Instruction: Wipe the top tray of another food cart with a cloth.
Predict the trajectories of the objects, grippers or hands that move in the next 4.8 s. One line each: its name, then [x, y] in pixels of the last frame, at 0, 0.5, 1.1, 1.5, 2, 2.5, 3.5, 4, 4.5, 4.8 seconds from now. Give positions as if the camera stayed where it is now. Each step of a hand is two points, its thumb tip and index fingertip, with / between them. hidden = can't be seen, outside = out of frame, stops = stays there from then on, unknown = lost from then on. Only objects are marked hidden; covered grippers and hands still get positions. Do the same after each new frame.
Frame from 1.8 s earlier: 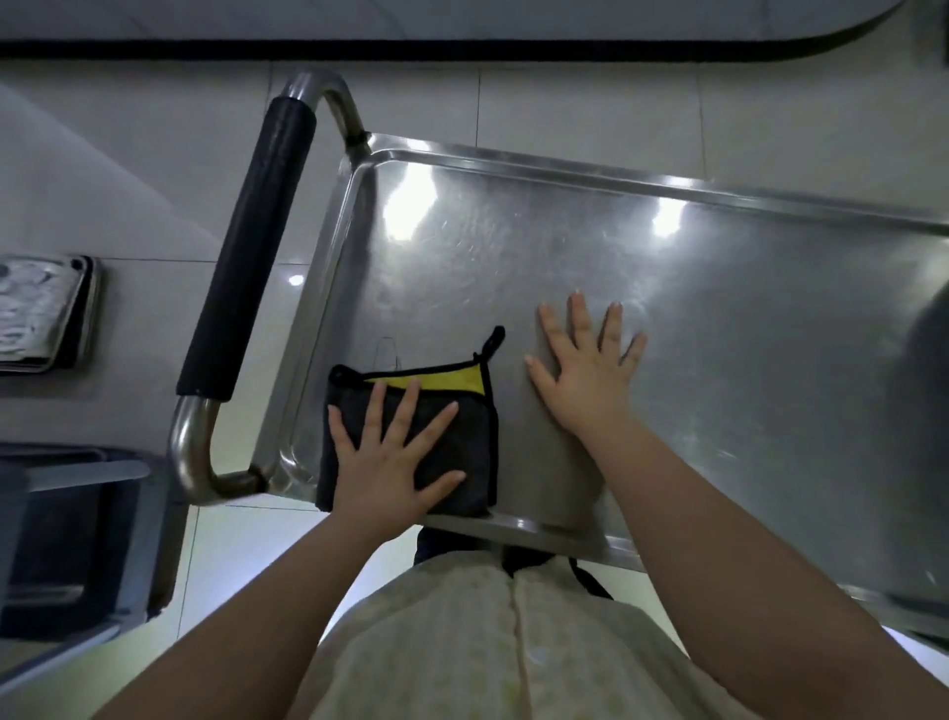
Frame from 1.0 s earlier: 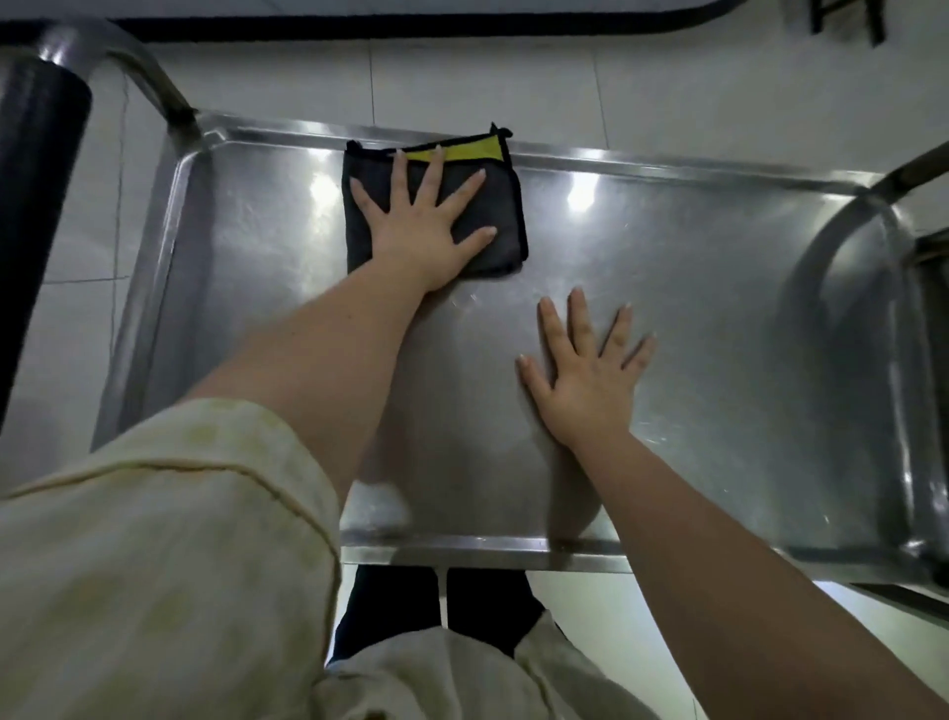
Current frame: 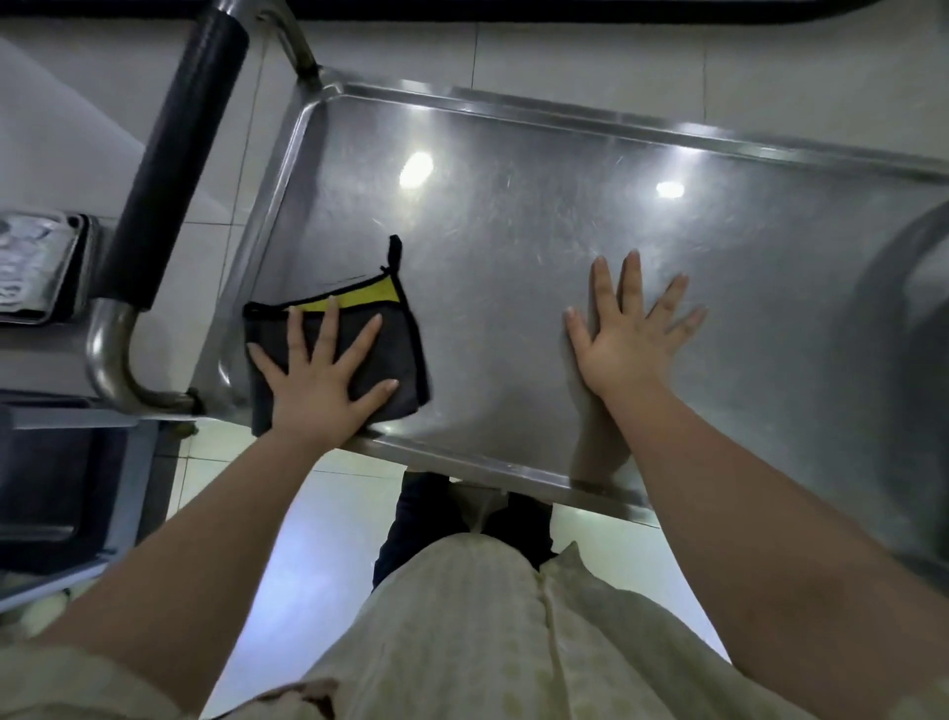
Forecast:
dark gray and yellow cloth: [337, 356] [306, 371] [315, 373] [652, 440] [514, 375] [715, 449] [764, 464] [893, 505] [895, 508] [919, 505]
left hand: [395, 378]/[374, 317] [365, 393]/[330, 330] [381, 388]/[342, 330] [710, 497]/[706, 414] [573, 413]/[548, 338] [682, 418]/[681, 361] [596, 388]/[607, 339] [681, 444]/[710, 414] [776, 496]/[829, 485] [785, 475]/[838, 484]
right hand: [574, 306]/[609, 260] [572, 310]/[604, 264] [743, 413]/[761, 363] [751, 403]/[770, 354] [753, 401]/[771, 352] [764, 391]/[781, 344] [730, 447]/[765, 396] [847, 558]/[890, 520] [869, 636]/[885, 571] [938, 641]/[937, 591]

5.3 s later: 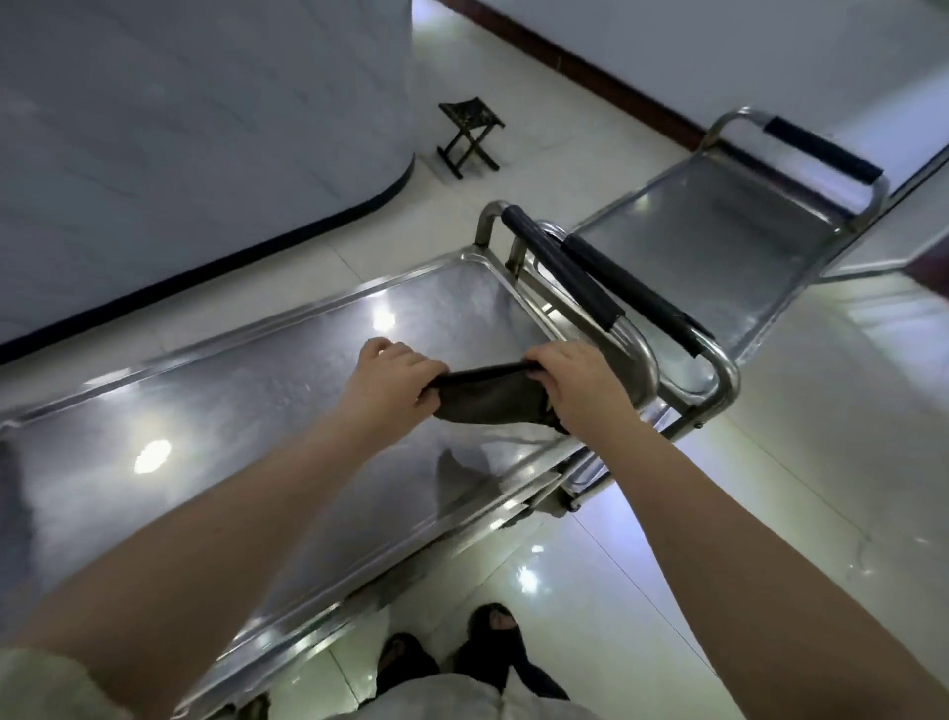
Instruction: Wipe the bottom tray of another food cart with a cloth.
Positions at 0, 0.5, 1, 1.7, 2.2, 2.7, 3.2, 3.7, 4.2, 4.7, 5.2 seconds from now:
dark gray and yellow cloth: [491, 396] [440, 560] [483, 687] [426, 519] [483, 468] [427, 483] [436, 456] [487, 424] [450, 417] [379, 451] [476, 412]
left hand: [425, 386]/[437, 377] [367, 604]/[367, 580] outside/[429, 698] [412, 567]/[411, 549] [376, 493]/[360, 473] [362, 495]/[351, 473] [358, 489]/[348, 467] [346, 485]/[337, 463] stops
right hand: [536, 366]/[526, 356] [498, 510]/[480, 509] [518, 642]/[509, 640] [474, 519]/[458, 511] [450, 483]/[449, 449] [397, 503]/[391, 475] [399, 471]/[400, 441] [450, 427]/[461, 401] [417, 429]/[418, 403] [346, 475]/[340, 448] [437, 416]/[445, 391]

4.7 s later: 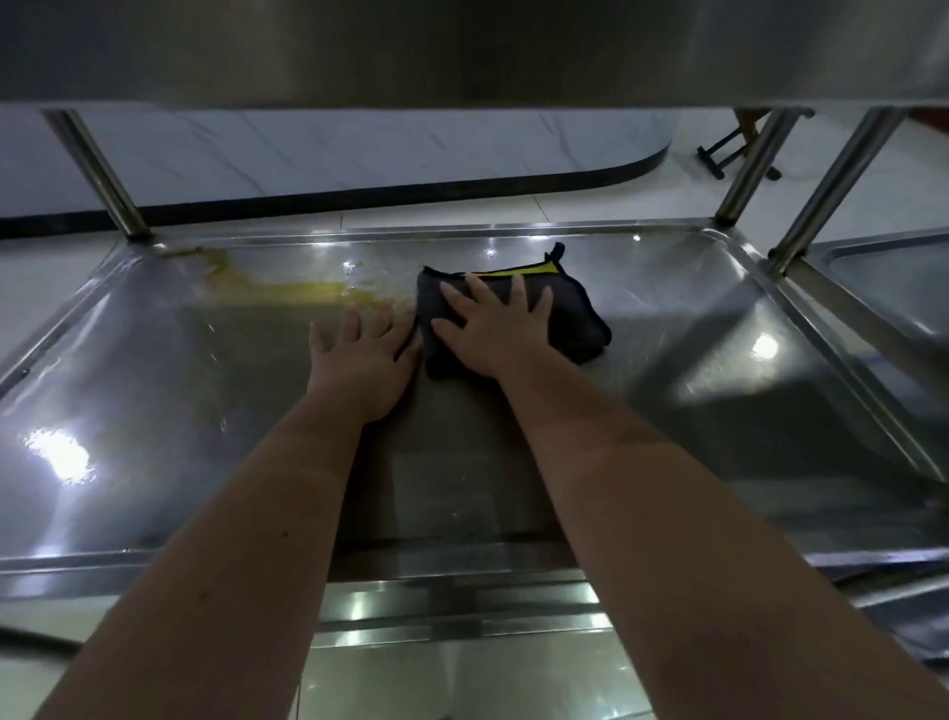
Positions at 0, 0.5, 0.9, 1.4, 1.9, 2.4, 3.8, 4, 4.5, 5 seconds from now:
dark gray and yellow cloth: [509, 316] [729, 326] [519, 363] [529, 320] [575, 476] [619, 349] [718, 302] [720, 312] [689, 448] [462, 458]
left hand: [417, 338]/[411, 298] [426, 344]/[421, 302] [408, 347]/[400, 307] [407, 357]/[401, 314] [413, 357]/[409, 316] [448, 375]/[429, 322] [512, 377]/[495, 323] [513, 373]/[496, 318] [500, 362]/[496, 322] [487, 440]/[470, 381]
right hand: [435, 322]/[446, 284] [643, 302]/[672, 272] [448, 368]/[456, 321] [453, 315]/[469, 279] [496, 507]/[493, 423] [546, 353]/[553, 308] [639, 289]/[651, 264] [650, 308]/[655, 275] [592, 442]/[611, 381] [555, 391]/[548, 355]

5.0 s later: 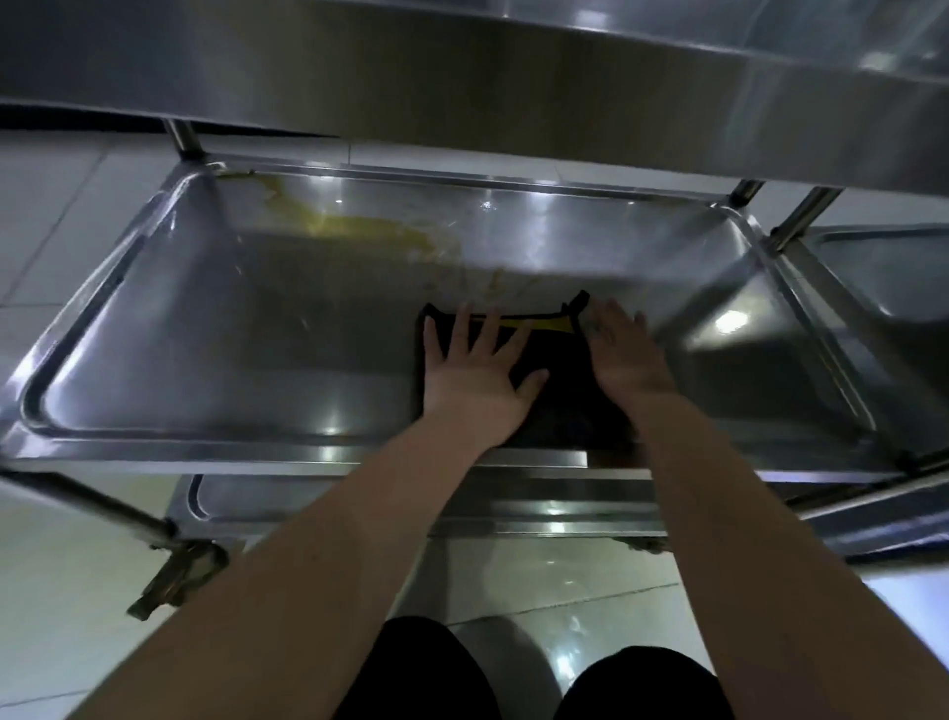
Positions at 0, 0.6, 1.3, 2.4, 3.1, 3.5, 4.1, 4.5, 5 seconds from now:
dark gray and yellow cloth: [519, 379] [379, 319] [358, 265] [435, 267] [260, 269] [258, 308] [244, 248] [182, 368] [210, 267]
left hand: [545, 365]/[527, 317] [429, 303]/[415, 267] [404, 258]/[387, 223] [504, 270]/[482, 233] [329, 268]/[305, 230] [329, 305]/[309, 263] [315, 245]/[291, 211] [257, 370]/[251, 311] [284, 267]/[267, 223]
right hand: [593, 332]/[586, 302] [551, 341]/[568, 305] [550, 341]/[564, 303] [544, 355]/[555, 312] [440, 320]/[457, 279] [382, 315]/[401, 272] [375, 327]/[390, 280] [377, 323]/[392, 277] [369, 337]/[388, 285]

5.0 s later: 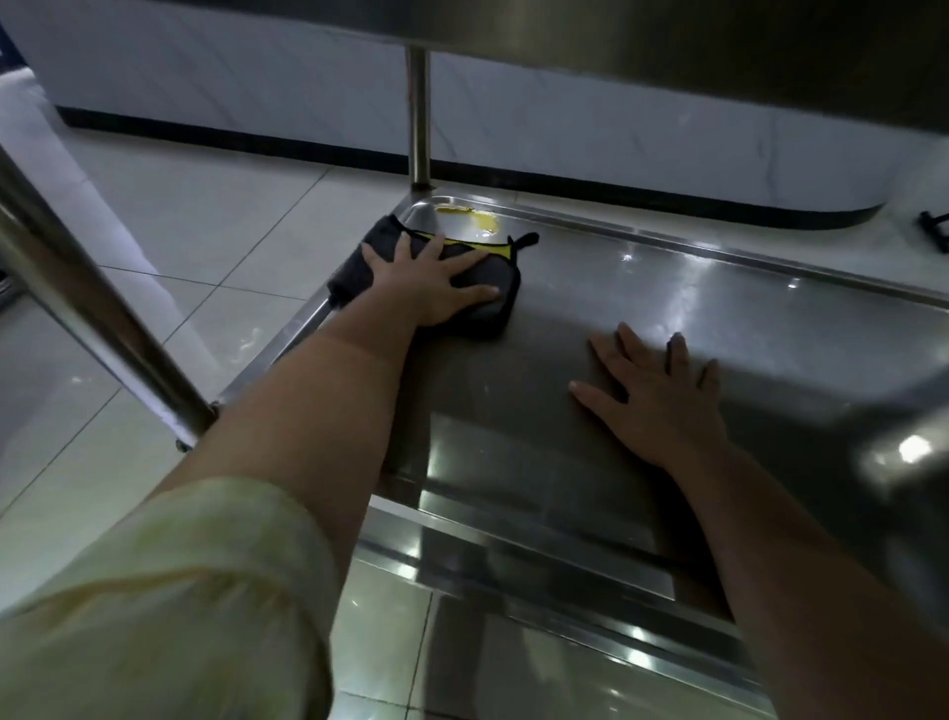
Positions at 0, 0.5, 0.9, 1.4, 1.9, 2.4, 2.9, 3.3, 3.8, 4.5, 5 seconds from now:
dark gray and yellow cloth: [427, 281] [339, 418] [512, 441] [386, 403] [508, 432] [535, 438] [695, 467] [637, 447] [730, 459] [711, 455] [786, 445]
left hand: [497, 293]/[484, 249] [389, 452]/[390, 373] [608, 480]/[576, 389] [484, 419]/[443, 349] [603, 472]/[556, 383] [638, 478]/[583, 384] [806, 527]/[748, 422] [759, 497]/[679, 392] [655, 504]/[655, 464] [590, 499]/[614, 469] [737, 438]/[700, 400]
right hand: [576, 383]/[597, 332] [576, 383]/[594, 331] [595, 378]/[603, 334] [825, 516]/[814, 451] [812, 500]/[805, 440] [797, 462]/[788, 408] [821, 463]/[807, 413] [815, 467]/[808, 414] [804, 529]/[798, 488] [766, 504]/[762, 497] [838, 439]/[848, 421]

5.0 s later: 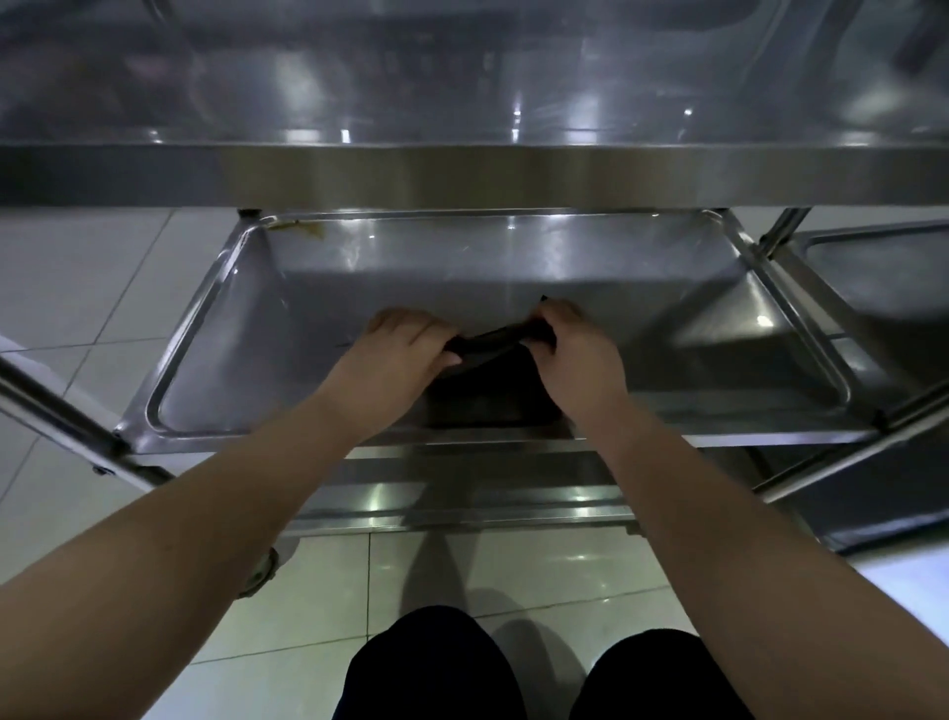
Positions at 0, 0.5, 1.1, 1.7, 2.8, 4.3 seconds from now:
dark gray and yellow cloth: [494, 353] [675, 391] [684, 595] [652, 466] [584, 418] [592, 466]
left hand: [450, 358]/[436, 340] [589, 369]/[596, 352] [640, 571]/[644, 567] [621, 488]/[623, 481] [558, 458]/[528, 421] [515, 440]/[512, 413]
right hand: [528, 341]/[535, 328] [703, 352]/[693, 328] [721, 590]/[731, 581] [674, 508]/[668, 496] [554, 421]/[558, 394] [557, 469]/[559, 436]

